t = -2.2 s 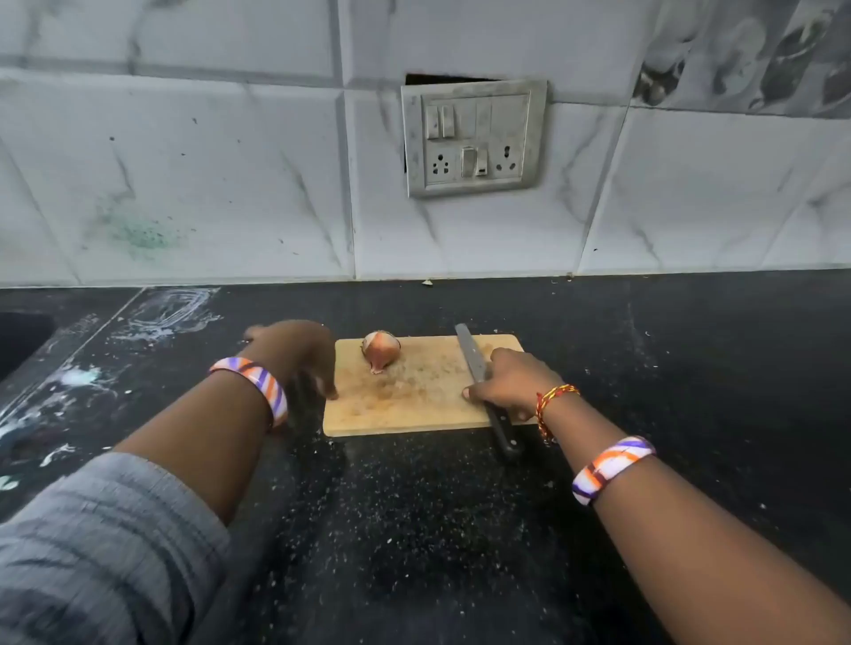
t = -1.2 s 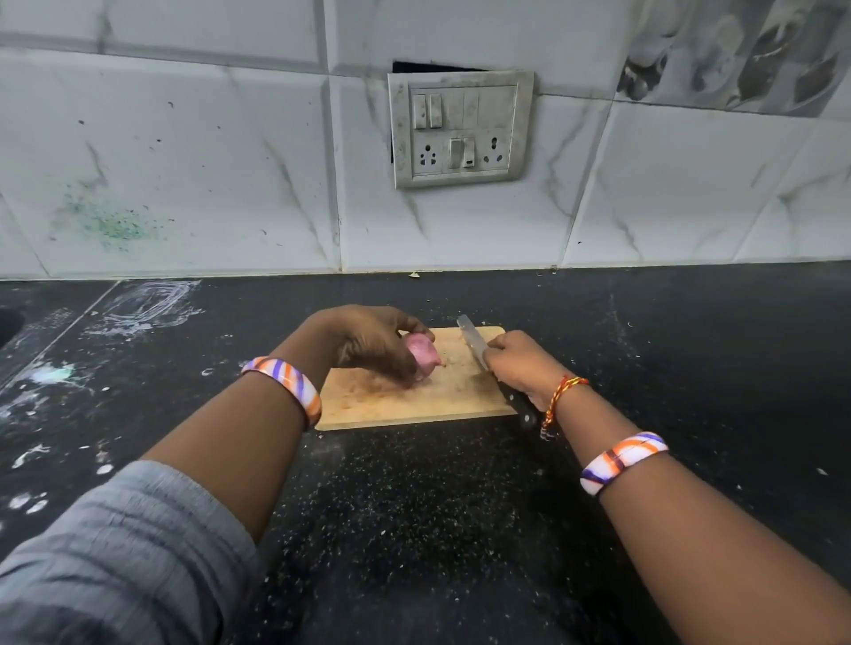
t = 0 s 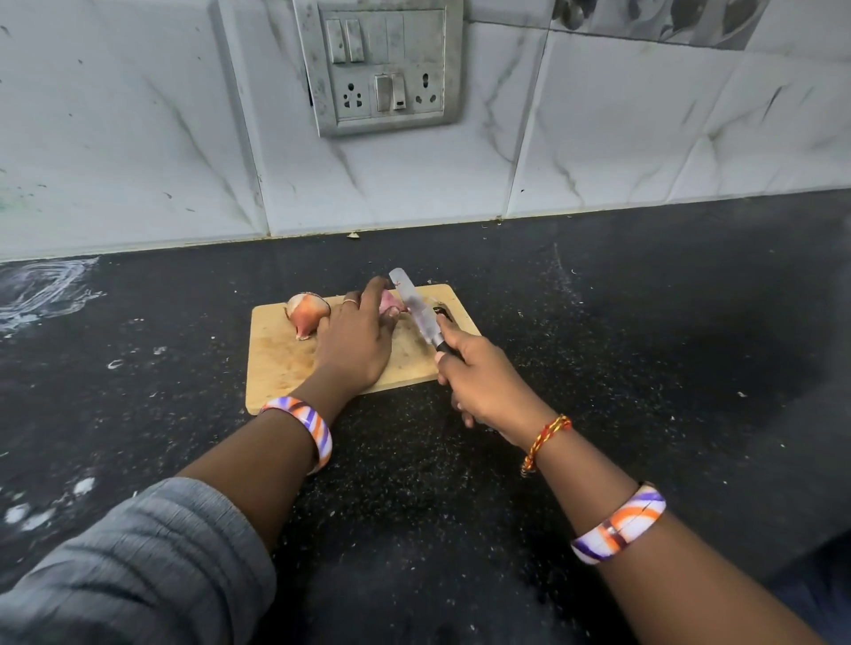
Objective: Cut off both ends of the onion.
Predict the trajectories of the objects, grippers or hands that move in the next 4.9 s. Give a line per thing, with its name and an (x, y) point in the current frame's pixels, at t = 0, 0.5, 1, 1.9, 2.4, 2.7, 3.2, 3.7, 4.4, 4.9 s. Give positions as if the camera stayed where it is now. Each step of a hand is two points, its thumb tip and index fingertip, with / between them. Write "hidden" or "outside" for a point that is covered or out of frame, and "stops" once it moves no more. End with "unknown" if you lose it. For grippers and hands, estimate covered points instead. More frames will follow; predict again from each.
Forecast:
pink-purple onion: (390, 305) (381, 302) (383, 301) (381, 305) (367, 302) (377, 307) (382, 308) (365, 299) (379, 309) (381, 310)
black-handled knife: (432, 332) (423, 332) (404, 306) (404, 321) (432, 315) (413, 318) (409, 334) (427, 333) (417, 323) (410, 331)
left hand: (388, 312)/(381, 276) (377, 317)/(365, 277) (383, 312)/(371, 279) (379, 308)/(369, 281) (364, 285)/(354, 278) (377, 303)/(366, 281) (380, 310)/(372, 282) (365, 298)/(350, 276) (373, 331)/(374, 279) (371, 334)/(378, 281)
right hand: (438, 350)/(433, 306) (432, 356)/(421, 305) (429, 355)/(411, 290) (421, 366)/(411, 303) (449, 359)/(439, 295) (422, 360)/(416, 300) (420, 393)/(413, 324) (435, 392)/(434, 316) (417, 364)/(421, 300) (424, 383)/(416, 319)

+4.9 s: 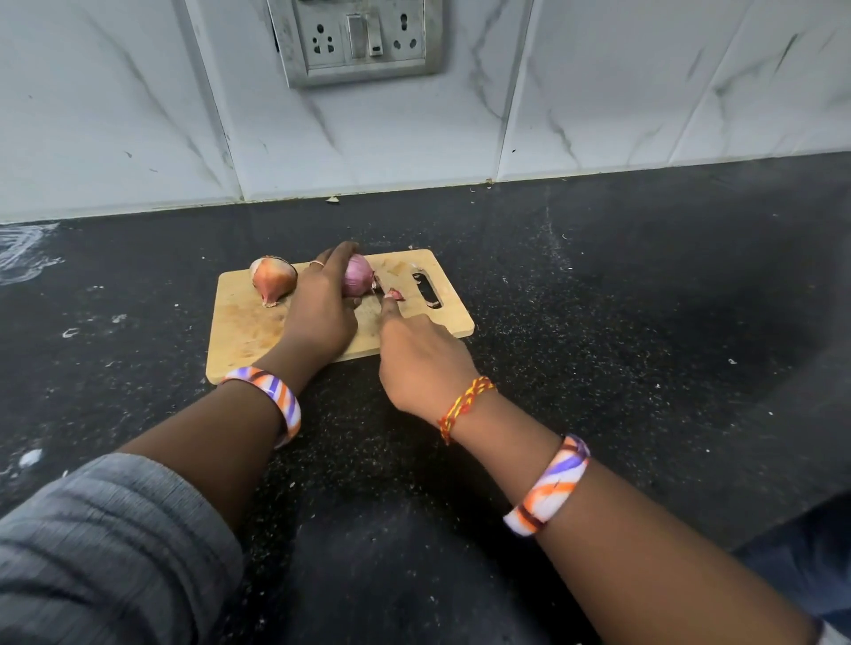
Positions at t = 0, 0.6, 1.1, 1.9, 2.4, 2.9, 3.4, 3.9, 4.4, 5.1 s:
pink-purple onion: (355, 275) (352, 274) (352, 273) (348, 273) (334, 270) (334, 262) (347, 270) stops
black-handled knife: (380, 295) (391, 274) (375, 276) (372, 282) (398, 247) (396, 259) (410, 272) (375, 287) (372, 269) (363, 263)
left hand: (344, 301)/(351, 244) (349, 295)/(343, 242) (353, 294)/(342, 243) (352, 294)/(340, 245) (371, 269)/(333, 235) (338, 256)/(319, 251) (341, 258)/(336, 239) (339, 276)/(324, 231) (341, 271)/(334, 238) (342, 267)/(338, 237)
right hand: (395, 350)/(388, 283) (402, 330)/(399, 255) (386, 338)/(384, 268) (389, 329)/(379, 272) (420, 292)/(404, 229) (401, 287)/(395, 231) (414, 291)/(409, 240) (380, 311)/(377, 257) (386, 301)/(372, 263) (376, 313)/(373, 253)

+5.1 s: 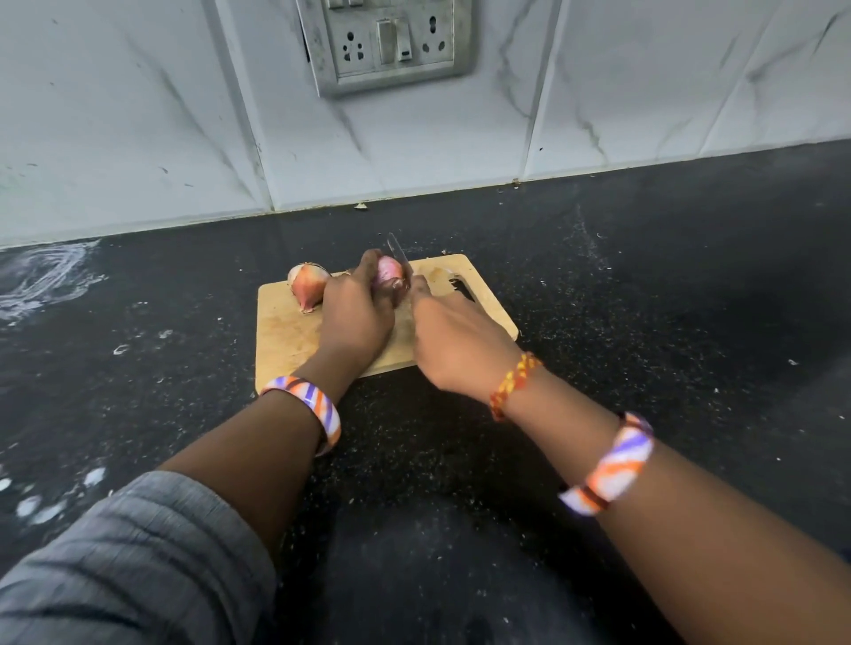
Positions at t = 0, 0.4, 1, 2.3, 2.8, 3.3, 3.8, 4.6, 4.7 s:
black-handled knife: (408, 273) (407, 279) (401, 254) (429, 264) (411, 282) (407, 285) (450, 272) (421, 284) (419, 281)
left hand: (381, 276)/(375, 245) (379, 277)/(374, 245) (395, 266)/(387, 254) (373, 273)/(364, 236) (388, 288)/(385, 250) (367, 265)/(364, 244) (395, 277)/(359, 246) (390, 268)/(370, 251) (391, 268)/(371, 252)
right hand: (424, 323)/(417, 262) (430, 349)/(420, 264) (421, 291)/(417, 242) (441, 316)/(430, 246) (424, 343)/(419, 277) (427, 348)/(416, 276) (466, 315)/(449, 250) (440, 344)/(429, 266) (437, 343)/(427, 265)

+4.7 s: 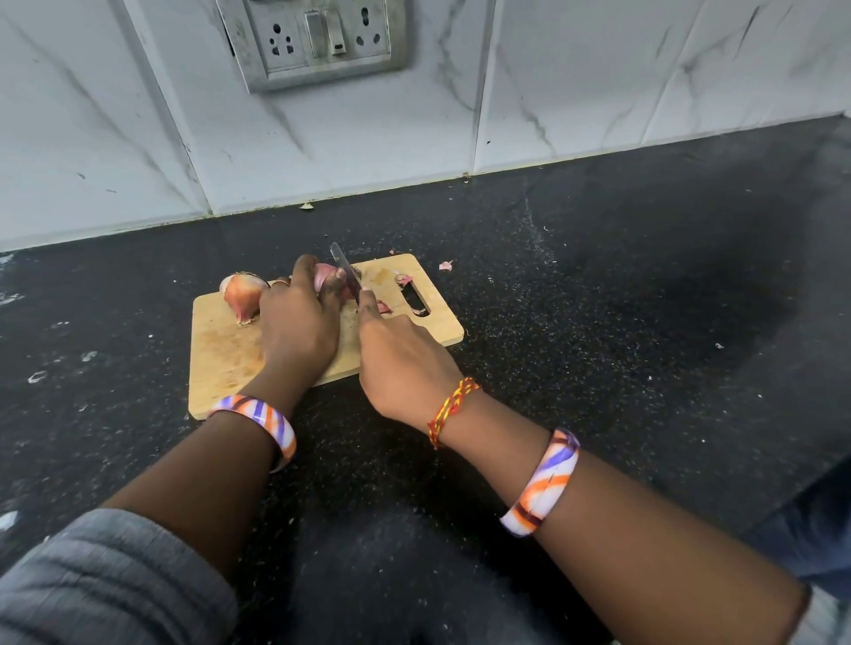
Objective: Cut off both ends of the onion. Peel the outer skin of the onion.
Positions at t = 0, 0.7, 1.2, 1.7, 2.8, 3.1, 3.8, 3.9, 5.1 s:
pink-purple onion: (328, 281) (302, 274) (299, 273) (302, 275) (314, 287) (317, 275) (326, 276) (325, 276) (336, 282)
black-handled knife: (356, 289) (354, 298) (358, 308) (369, 313) (398, 318) (388, 285) (374, 311) (332, 262) (332, 262)
left hand: (332, 273)/(312, 257) (284, 257)/(282, 258) (285, 260)/(272, 247) (293, 269)/(274, 248) (339, 295)/(312, 258) (304, 266)/(298, 252) (297, 258)/(305, 253) (287, 255)/(302, 254) (315, 279)/(315, 270)
right hand: (379, 350)/(366, 271) (378, 359)/(363, 280) (387, 368)/(368, 290) (400, 377)/(377, 297) (428, 377)/(403, 301) (416, 341)/(395, 266) (389, 346)/(377, 298) (363, 325)/(371, 252) (317, 307)/(319, 258)

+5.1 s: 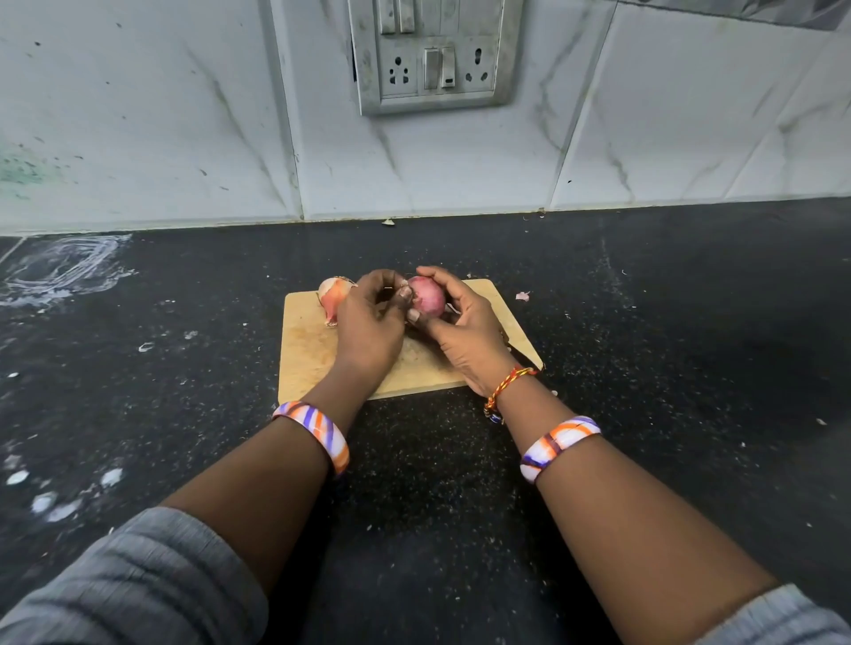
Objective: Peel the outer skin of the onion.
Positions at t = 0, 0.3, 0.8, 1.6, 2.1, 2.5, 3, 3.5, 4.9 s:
pink-purple onion: (424, 298) (423, 298) (432, 291) (428, 298) (452, 290) (434, 293) (434, 298) (427, 296) (410, 286)
left hand: (403, 293)/(406, 284) (392, 291)/(400, 288) (375, 289)/(378, 280) (379, 287)/(382, 286) (378, 299)/(404, 299) (422, 301)/(418, 280) (411, 295)/(410, 281) (395, 296)/(398, 296) (395, 274)/(408, 282)
right hand: (403, 319)/(412, 273) (403, 323)/(412, 277) (417, 313)/(429, 267) (419, 303)/(426, 275) (446, 291)/(452, 262) (424, 324)/(434, 270) (421, 331)/(439, 279) (420, 323)/(431, 272) (427, 306)/(434, 294)

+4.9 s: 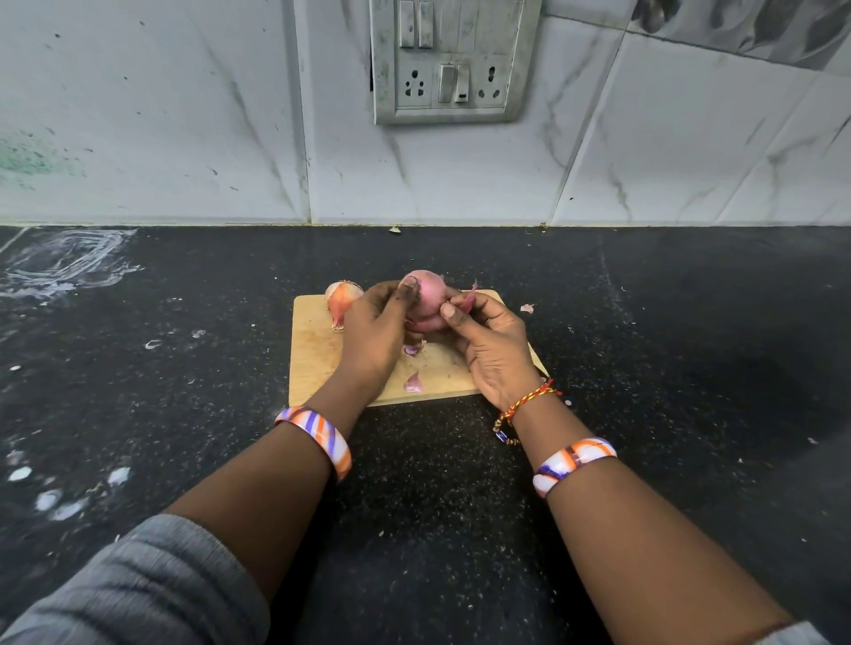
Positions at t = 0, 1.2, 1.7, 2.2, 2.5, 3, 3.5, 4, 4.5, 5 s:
pink-purple onion: (423, 294) (439, 302) (439, 307) (440, 310) (441, 308) (438, 311) (441, 311) (458, 296) (446, 304) (444, 308)
left hand: (408, 282)/(420, 290) (424, 301)/(418, 290) (417, 309)/(422, 305) (419, 308)/(409, 283) (424, 311)/(416, 291) (418, 316)/(413, 326) (392, 300)/(394, 315) (404, 312)/(393, 323) (429, 301)/(424, 286) (419, 310)/(422, 309)
right hand: (438, 314)/(446, 303) (423, 326)/(433, 276) (421, 336)/(431, 290) (423, 339)/(432, 293) (425, 339)/(437, 292) (425, 338)/(434, 296) (436, 338)/(449, 293) (443, 312)/(463, 270) (428, 328)/(439, 278) (425, 338)/(433, 284)

